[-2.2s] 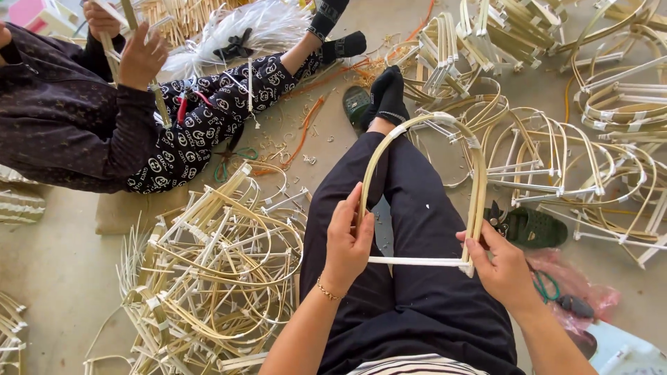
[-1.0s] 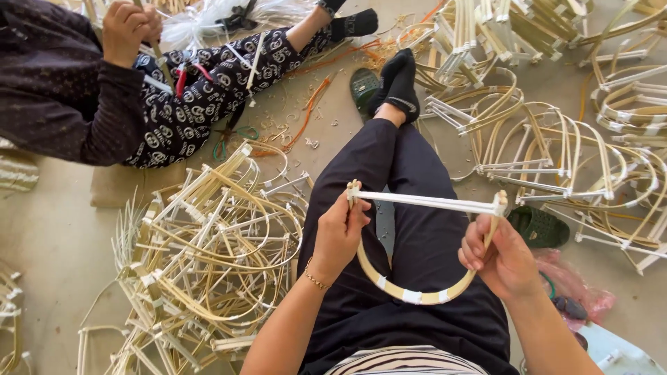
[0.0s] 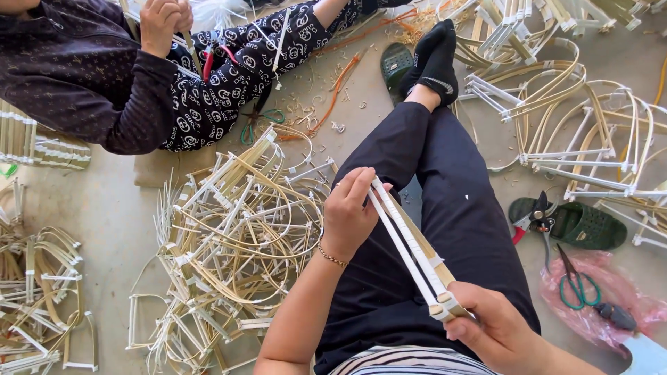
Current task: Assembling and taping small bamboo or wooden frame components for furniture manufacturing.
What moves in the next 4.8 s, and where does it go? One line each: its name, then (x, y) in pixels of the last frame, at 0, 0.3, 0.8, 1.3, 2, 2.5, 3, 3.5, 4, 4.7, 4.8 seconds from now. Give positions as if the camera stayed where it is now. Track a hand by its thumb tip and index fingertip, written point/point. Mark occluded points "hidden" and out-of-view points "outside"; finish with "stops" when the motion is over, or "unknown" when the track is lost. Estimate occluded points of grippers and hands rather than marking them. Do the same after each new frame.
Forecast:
U-shaped bamboo frame with white crossbar: (412, 248) (422, 252) (467, 253) (464, 248) (480, 226) (466, 245) (424, 202) (443, 200) (424, 192) (421, 196) (422, 207)
dark gray sanding pad: (617, 316) (617, 316) (617, 316) (617, 316) (617, 316) (617, 316) (599, 292) (585, 274) (423, 229) (427, 206) (427, 203)
left hand: (386, 186)/(373, 170) (381, 195)/(373, 174) (424, 299)/(426, 252) (433, 310)/(438, 259) (443, 275)/(450, 226) (443, 271)/(452, 261) (411, 246)/(417, 231) (409, 243)/(421, 228) (401, 243)/(410, 216) (398, 239)/(409, 224) (398, 245)/(410, 225)
right hand: (449, 327)/(443, 313) (478, 310)/(467, 297) (508, 218)/(499, 198) (511, 213)/(513, 195) (504, 207)/(496, 193) (556, 238)/(545, 218) (577, 319)/(578, 315) (583, 269)/(593, 284) (410, 225)/(425, 201) (414, 202)/(447, 161) (426, 202)/(446, 171)

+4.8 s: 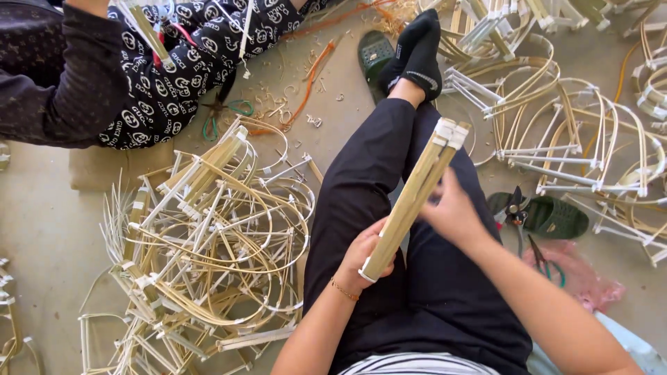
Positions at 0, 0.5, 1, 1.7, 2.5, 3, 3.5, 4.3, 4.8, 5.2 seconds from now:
U-shaped bamboo frame with white crossbar: (412, 200) (423, 231) (408, 248) (402, 225) (450, 178) (438, 188) (445, 145) (433, 183) (455, 191) (442, 188)
dark gray sanding pad: (423, 199) (426, 182) (423, 181) (426, 175) (405, 182) (438, 143) (446, 221) (450, 180) (453, 157) (427, 175)
left hand: (388, 241)/(400, 218) (395, 240)/(403, 225) (388, 210)/(398, 212) (390, 210)/(397, 208) (391, 216)/(398, 210) (389, 231)/(403, 217) (360, 206)/(347, 182) (401, 232)/(411, 214) stops
right hand: (418, 195)/(436, 162) (431, 178)/(425, 177) (407, 187)/(412, 169) (408, 182)/(401, 174) (394, 191)/(405, 175) (423, 159)/(425, 162) (430, 214)/(418, 202) (426, 159)/(444, 133) (431, 158)/(454, 142) (417, 174)/(424, 168)

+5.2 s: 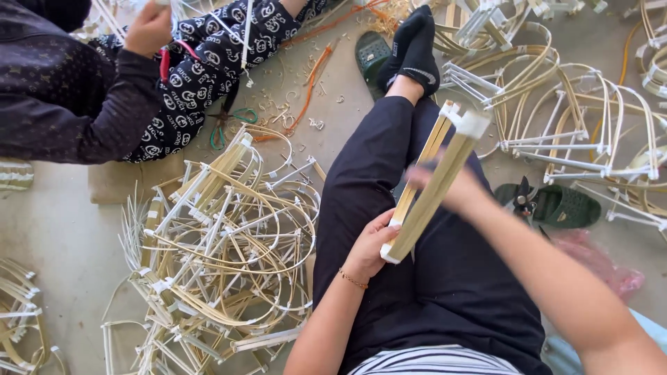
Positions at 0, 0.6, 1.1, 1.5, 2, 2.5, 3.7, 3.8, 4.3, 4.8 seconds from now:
U-shaped bamboo frame with white crossbar: (432, 182) (405, 208) (417, 222) (406, 237) (379, 245) (223, 222) (341, 120) stops
dark gray sanding pad: (422, 170) (414, 178) (406, 186) (396, 209) (444, 186) (583, 255) (567, 261) stops
U-shaped bamboo frame with white crossbar: hidden hidden hidden hidden hidden hidden (524, 141) (520, 139) (519, 123) (512, 224)
left hand: (399, 227)/(409, 211) (400, 231)/(405, 212) (395, 226)/(400, 203) (393, 222)/(402, 210) (366, 222)/(372, 207) (233, 242)/(195, 230) (382, 195)/(368, 173) (382, 196)/(368, 174) (380, 190)/(366, 169) (455, 181)/(429, 132)
right hand: (414, 169)/(422, 162) (400, 199)/(412, 178) (399, 186)/(413, 173) (390, 205)/(399, 187) (439, 188)/(445, 164) (559, 230)/(579, 221) (505, 176)/(501, 165) (501, 152)/(501, 139) (506, 146)/(513, 153) (602, 212)/(574, 249)

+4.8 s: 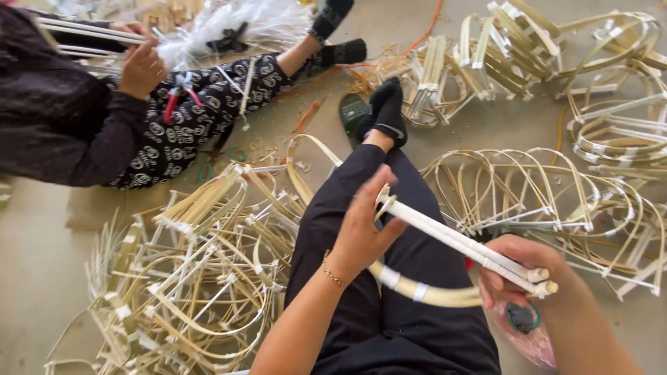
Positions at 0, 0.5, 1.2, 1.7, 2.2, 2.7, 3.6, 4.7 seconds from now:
U-shaped bamboo frame with white crossbar: (448, 255) (398, 263) (387, 270) (347, 290) (350, 294) (346, 283) (346, 278) (373, 337)
red-handled pruning shears: (474, 249) (474, 249) (474, 249) (474, 249) (474, 249) (471, 257) (468, 269) (422, 285)
left hand: (399, 215)/(376, 172) (348, 221)/(344, 203) (331, 214)/(335, 200) (380, 239)/(395, 227) (385, 236)/(400, 230) (382, 240)/(395, 237) (381, 242)/(390, 239) (379, 257)/(389, 257)
right hand: (516, 244)/(499, 278) (468, 237)/(448, 238) (460, 261)/(442, 266) (387, 231)/(397, 205) (400, 240)/(414, 204) (475, 242)/(488, 223) (466, 285)/(478, 283) (435, 324)/(416, 266)

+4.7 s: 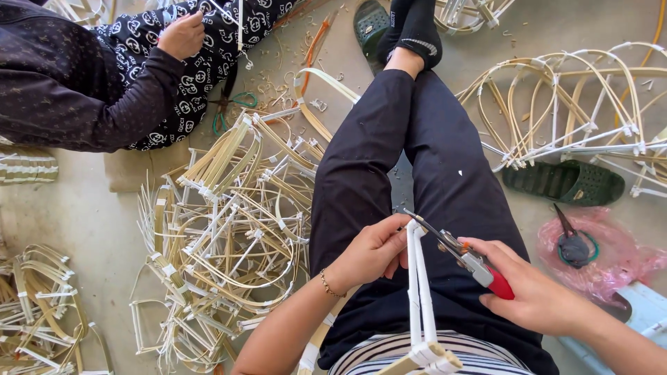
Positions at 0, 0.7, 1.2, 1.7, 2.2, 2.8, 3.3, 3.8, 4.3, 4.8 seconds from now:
U-shaped bamboo frame with white crossbar: (406, 318) (350, 259) (410, 182) (489, 215) (277, 217) (203, 223) stops
red-handled pruning shears: (464, 255) (503, 202) (520, 179) hidden hidden hidden (527, 202) stops
U-shaped bamboo frame with white crossbar: hidden hidden hidden hidden hidden (521, 124) (607, 85) (506, 185) (451, 199) (446, 213)
left hand: (410, 233)/(422, 230) (371, 187)/(380, 177) (326, 151)/(321, 125) (432, 247)/(429, 212) (215, 218)/(217, 209) (366, 208)/(338, 178) (368, 201)/(343, 173) (398, 165)/(391, 132) (395, 170)/(396, 159) (406, 183)/(417, 176)
right hand: (479, 302)/(456, 236) (485, 232)/(492, 200) (517, 188)/(536, 176) (474, 200)/(468, 185) (492, 202)/(491, 176) (486, 171)/(486, 169) (604, 129)/(602, 120) (639, 201)/(585, 170) (477, 297)/(480, 286) (452, 325)/(459, 305)

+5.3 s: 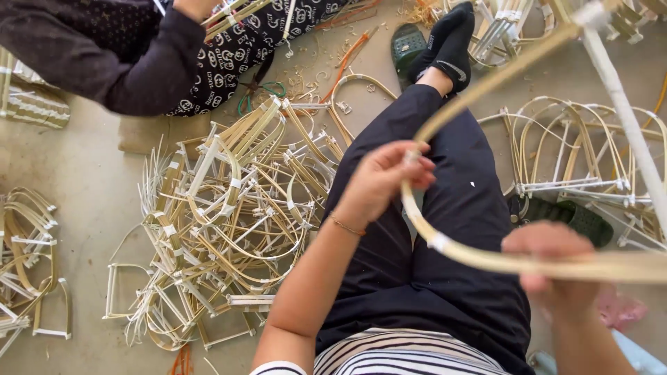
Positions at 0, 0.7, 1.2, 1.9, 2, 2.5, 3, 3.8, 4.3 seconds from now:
U-shaped bamboo frame with white crossbar: (532, 167) (452, 205) (450, 211) (447, 207) (448, 206) (452, 208) (447, 209) (443, 208) (438, 213)
left hand: (418, 166)/(427, 151) (445, 203)/(446, 194) (452, 217)/(433, 216) (439, 208)/(434, 201) (443, 210)/(440, 202) (446, 214)/(438, 209) (441, 213)/(426, 213) (427, 220)/(415, 220) (426, 220)/(415, 219)
right hand: (530, 290)/(534, 262) (472, 213)/(467, 206) (465, 225)/(467, 223) (461, 222)/(466, 209) (460, 223)/(465, 209) (467, 220)/(467, 209) (458, 224)/(459, 221) (440, 224)/(445, 236) (451, 228)/(448, 228)

